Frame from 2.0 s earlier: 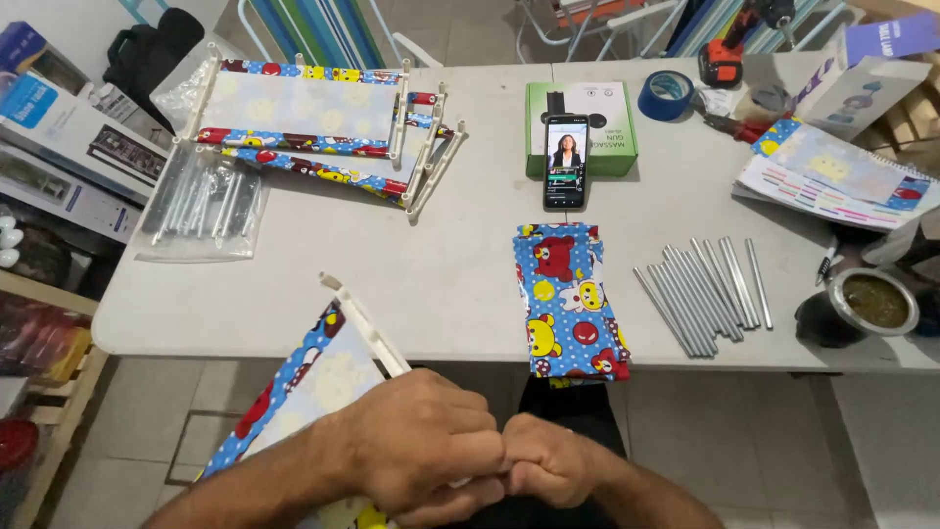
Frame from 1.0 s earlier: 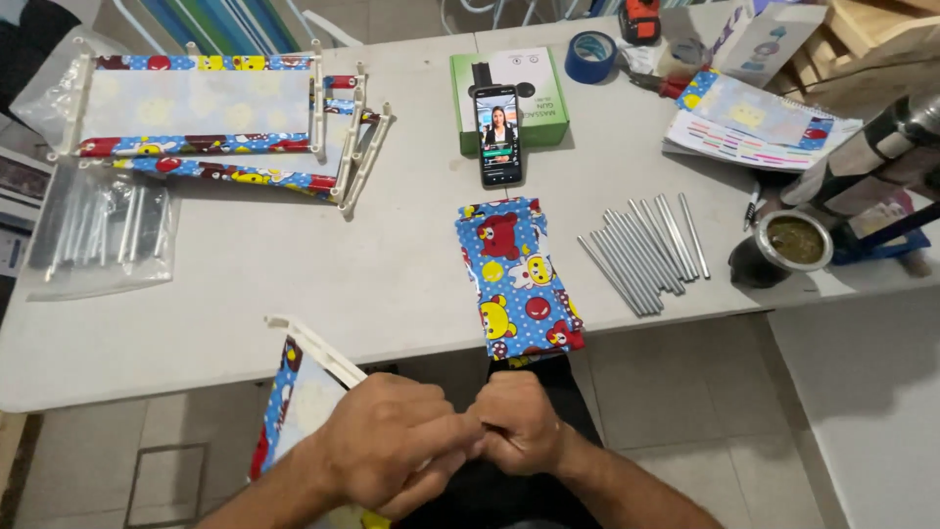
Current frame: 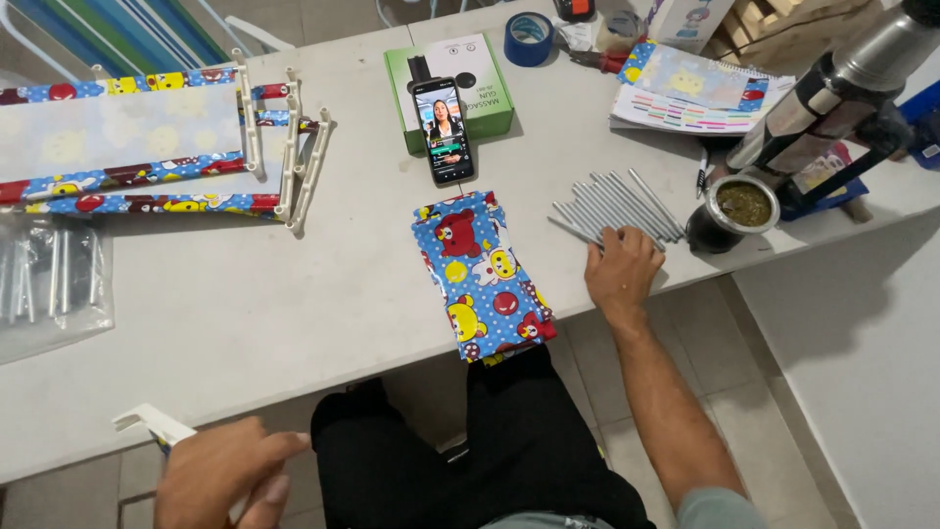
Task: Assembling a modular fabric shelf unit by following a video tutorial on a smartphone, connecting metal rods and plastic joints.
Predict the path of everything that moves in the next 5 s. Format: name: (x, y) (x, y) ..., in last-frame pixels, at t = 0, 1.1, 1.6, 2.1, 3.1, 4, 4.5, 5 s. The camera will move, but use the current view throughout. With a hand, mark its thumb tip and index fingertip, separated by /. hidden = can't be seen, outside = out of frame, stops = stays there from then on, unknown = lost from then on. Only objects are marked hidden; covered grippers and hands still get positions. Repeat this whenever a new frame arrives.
cartoon-print fabric sleeve with white backing: hidden hidden outside (414, 388) (421, 429) outside outside outside
white plastic end bracket: (164, 426) hidden outside (379, 198) (558, 340) (447, 495) (444, 486) (441, 489)
white plastic end bracket: hidden hidden (363, 513) outside (239, 511) outside outside outside
left hand: (280, 469)/(305, 448) outside outside/(20, 510) outside/(383, 524) (264, 520)/(257, 494) (440, 473)/(420, 483) (417, 503)/(407, 501) (411, 506)/(405, 502)
right hand: (593, 249)/(606, 237) (451, 147)/(435, 113) outside/(379, 497) (501, 440)/(495, 439) (624, 328)/(613, 312) outside/(416, 466) (414, 527)/(429, 484) (401, 526)/(429, 487)

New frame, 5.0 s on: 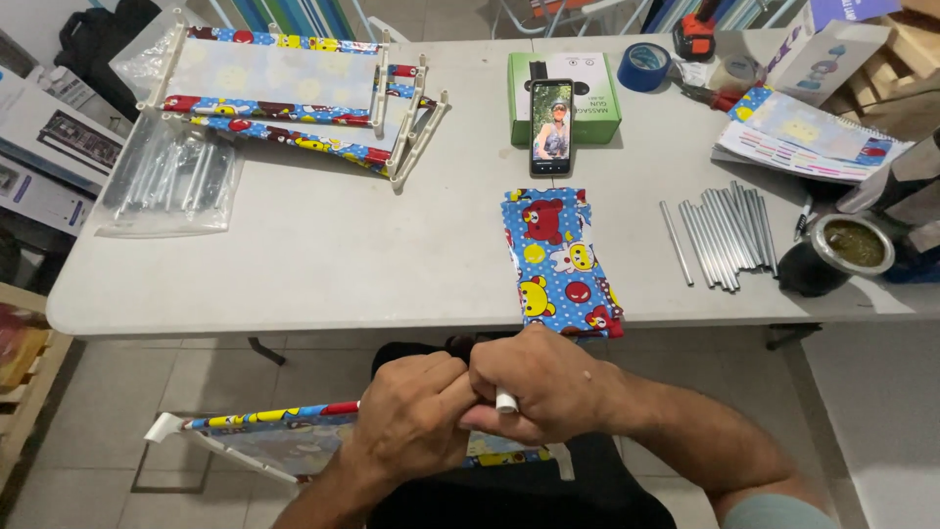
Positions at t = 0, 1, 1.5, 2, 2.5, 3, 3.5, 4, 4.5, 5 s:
cartoon-print fabric sleeve with white backing: (316, 438) (413, 453) (307, 472) (305, 474) (333, 443) (338, 432) (316, 440) (300, 449) (320, 436) (313, 450)
white plastic end bracket: (507, 401) (471, 397) (497, 383) (487, 396) (540, 402) (555, 419) (536, 405) (538, 414) (530, 405) (531, 398)
white plastic end bracket: (228, 450) (238, 494) (193, 484) (194, 492) (220, 454) (220, 428) (210, 446) (195, 458) (248, 437) (231, 454)
left hand: (481, 400)/(471, 404) (394, 398)/(358, 364) (488, 412)/(475, 415) (475, 408)/(452, 419) (512, 392)/(495, 401) (531, 402)/(515, 397) (519, 403)/(490, 404) (513, 424)/(495, 416) (515, 412)/(486, 413) (514, 423)/(484, 424)
right hand: (464, 423)/(495, 398) (481, 431)/(449, 397) (488, 435)/(476, 397) (466, 429)/(458, 384) (497, 410)/(528, 382) (509, 421)/(549, 391) (502, 433)/(522, 399) (498, 439)/(535, 407) (509, 446)/(515, 412) (503, 468)/(513, 384)

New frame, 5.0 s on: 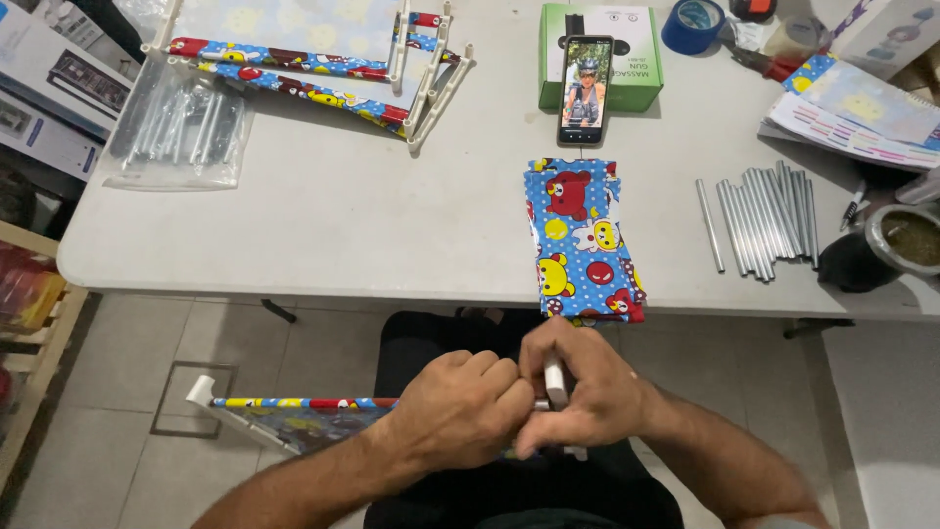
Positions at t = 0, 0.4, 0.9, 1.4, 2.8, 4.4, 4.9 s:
cartoon-print fabric sleeve with white backing: (326, 420) (397, 425) (467, 479) hidden (498, 444) (358, 258) (351, 256)
white plastic end bracket: (557, 385) (457, 328) (531, 440) (524, 446) (708, 236) (700, 245) (700, 245)
white plastic end bracket: (242, 420) hidden hidden hidden hidden hidden (99, 438)
left hand: (534, 407)/(502, 405) (386, 291)/(372, 316) (493, 431)/(489, 426) (502, 465)/(484, 455) (495, 423)/(457, 423) unknown
right hand: (523, 455)/(537, 368) (565, 485)/(512, 407) (525, 476)/(520, 466) (516, 466)/(497, 452) (682, 295)/(696, 280) (455, 218)/(454, 206) (514, 237)/(516, 212)

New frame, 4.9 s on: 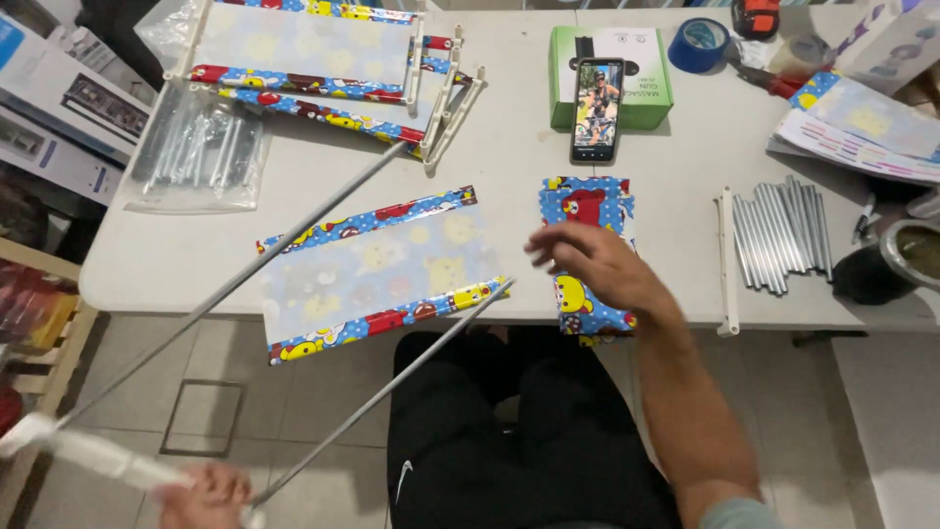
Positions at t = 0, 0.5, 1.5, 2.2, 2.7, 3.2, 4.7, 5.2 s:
white plastic end bracket: (125, 463) (417, 268) (512, 233) (488, 224) (467, 216) (439, 272) (540, 406) (541, 441)
long metal rod: (385, 391) (726, 241) (785, 269) (786, 232) (787, 198) (832, 202) (682, 226) (682, 226)
long metal rod: (235, 282) (513, 105) (515, 77) (523, 73) (507, 65) (480, 105) (755, 341) (788, 398)
left hand: (162, 437)/(202, 442) (423, 287)/(461, 301) (532, 281)/(575, 308) (529, 279)/(570, 299) (519, 272)/(560, 294) (469, 311)/(502, 332) (517, 362)/(511, 317) (538, 343)/(553, 348)
right hand: (542, 256)/(541, 230) (748, 284)/(703, 249) (720, 296)/(666, 320) (734, 262)/(673, 285) (728, 244)/(662, 255) (834, 214)/(803, 197) (719, 329)/(673, 342) (767, 383)/(704, 400)

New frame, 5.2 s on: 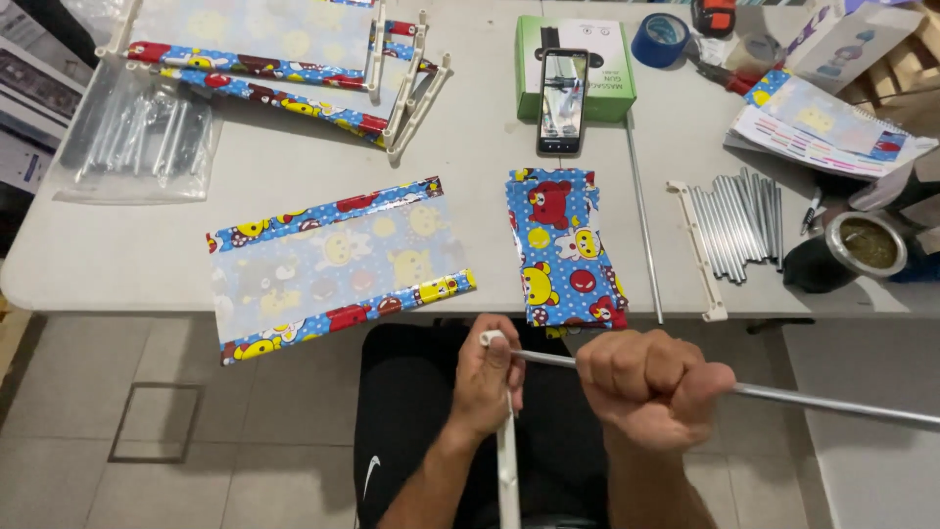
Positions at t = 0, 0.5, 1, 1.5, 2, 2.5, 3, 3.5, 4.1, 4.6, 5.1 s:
white plastic end bracket: (507, 441) (521, 392) (505, 435) (475, 436) (427, 436) (438, 433) (527, 339) (726, 207) (740, 213) stops
long metal rod: (645, 217) (645, 217) (645, 217) (645, 217) (645, 217) (667, 190) (673, 201) stops
long metal rod: (742, 389) (750, 372) (742, 425) (707, 411) (611, 189) (656, 197) (662, 214) stops
left hand: (503, 341)/(518, 346) (520, 348)/(516, 326) (546, 340)/(551, 352) (482, 333)/(480, 333) (412, 349)/(430, 359) (428, 346)/(445, 357) (473, 287)/(468, 266) (457, 390)/(462, 384) (401, 212)/(401, 205) (341, 105)/(328, 66) (327, 107)/(335, 83)
right hand: (722, 376)/(663, 394) (757, 323)/(682, 362) (818, 441)/(724, 430) (887, 448)/(826, 462) (643, 266)/(637, 238) (658, 264)/(662, 244) (561, 389)/(555, 340) (713, 245)/(731, 229) (612, 273)/(615, 266) (615, 279)/(615, 275) (619, 285)/(620, 282)

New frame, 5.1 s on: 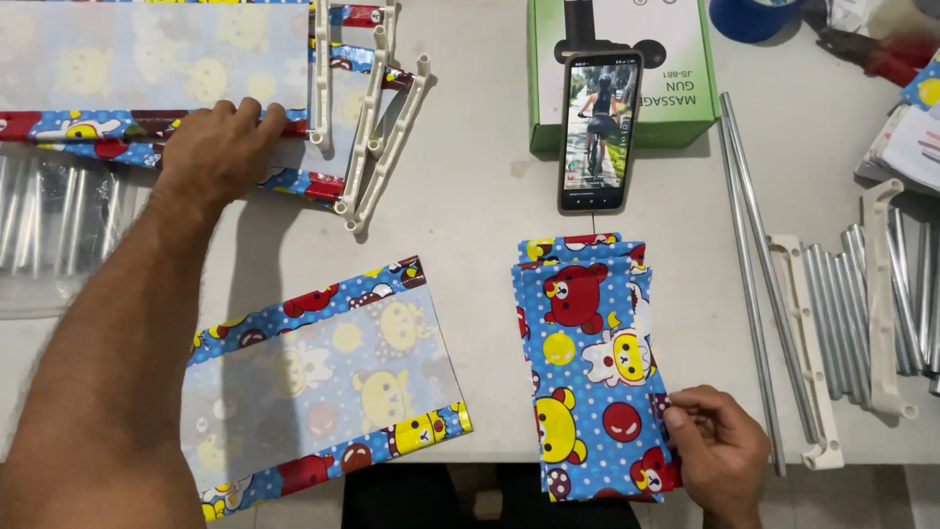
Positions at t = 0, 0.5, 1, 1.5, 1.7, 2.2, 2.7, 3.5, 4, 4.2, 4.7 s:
assembled fabric shelf panel: (150, 59) (155, 67) outside outside outside outside outside outside outside outside outside
left hand: (262, 150)/(269, 113) (248, 157)/(243, 108) (41, 33)/(54, 16) outside outside outside outside outside outside outside outside
right hand: (678, 413)/(678, 398) (679, 407)/(680, 393) (672, 400)/(673, 390) outside outside outside outside outside outside outside outside

